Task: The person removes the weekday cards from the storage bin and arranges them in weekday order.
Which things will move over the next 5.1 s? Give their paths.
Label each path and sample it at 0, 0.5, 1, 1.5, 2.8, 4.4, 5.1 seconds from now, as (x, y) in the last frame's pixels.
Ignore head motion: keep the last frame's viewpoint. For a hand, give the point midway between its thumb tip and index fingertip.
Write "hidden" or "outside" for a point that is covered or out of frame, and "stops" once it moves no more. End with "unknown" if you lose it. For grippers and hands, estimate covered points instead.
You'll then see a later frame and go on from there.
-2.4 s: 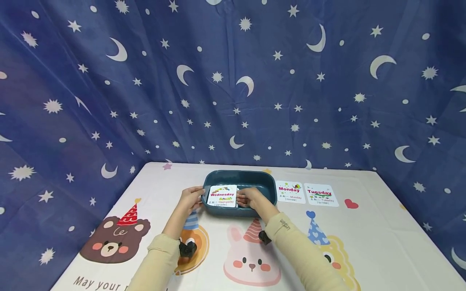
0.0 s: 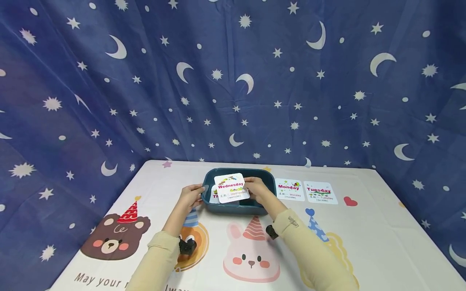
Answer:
Wednesday card: (232, 188) (234, 187) (239, 190) (253, 196) (300, 203) hidden hidden
right hand: (241, 184) (244, 182) (250, 184) (264, 190) (312, 199) unknown

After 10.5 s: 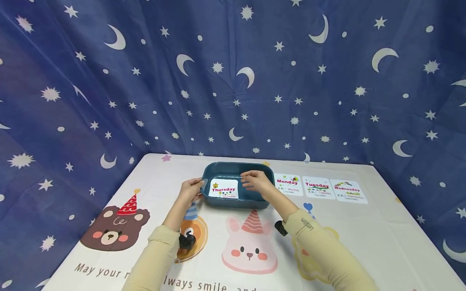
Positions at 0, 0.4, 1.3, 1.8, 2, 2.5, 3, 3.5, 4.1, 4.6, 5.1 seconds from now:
Thursday card: (224, 189) (224, 189) (223, 189) (222, 188) (221, 187) (222, 185) (227, 181) (232, 180) (244, 184) (251, 190) (259, 201)
right hand: (242, 177) (239, 182) (238, 184) (234, 183) (231, 182) (231, 183) (236, 180) (241, 178) (254, 180) (262, 185) (269, 195)

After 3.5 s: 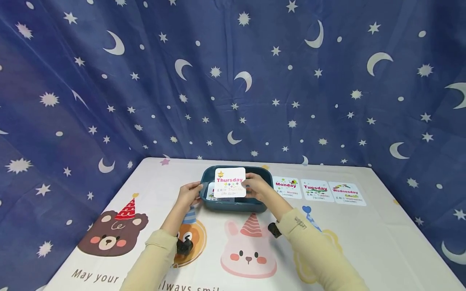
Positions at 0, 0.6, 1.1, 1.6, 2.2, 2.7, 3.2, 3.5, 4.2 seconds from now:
Thursday card: (230, 183) (242, 187) (250, 193) (258, 203) (282, 218) (295, 220) (292, 215) stops
right hand: (240, 181) (252, 183) (260, 188) (268, 198) (290, 209) (303, 209) (302, 208) (299, 207) (297, 207)

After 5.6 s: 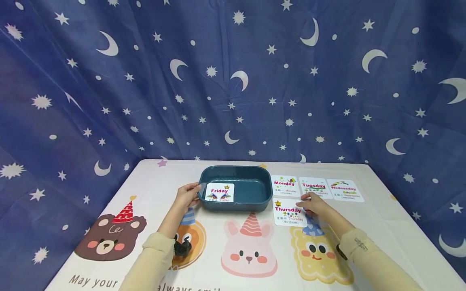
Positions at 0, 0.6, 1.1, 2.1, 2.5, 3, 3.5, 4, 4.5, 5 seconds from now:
right hand: (299, 202) (304, 198) (291, 190) (251, 175) (243, 178) (239, 182) (236, 186) stops

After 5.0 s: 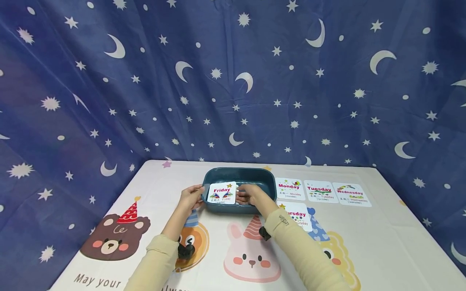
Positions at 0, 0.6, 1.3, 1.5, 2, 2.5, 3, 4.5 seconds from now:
Friday card: (222, 192) (221, 191) (223, 189) (223, 188) (225, 186) (234, 183) (244, 193) (305, 210)
right hand: (237, 189) (230, 191) (231, 190) (232, 188) (235, 185) (244, 184) (255, 191) (311, 207)

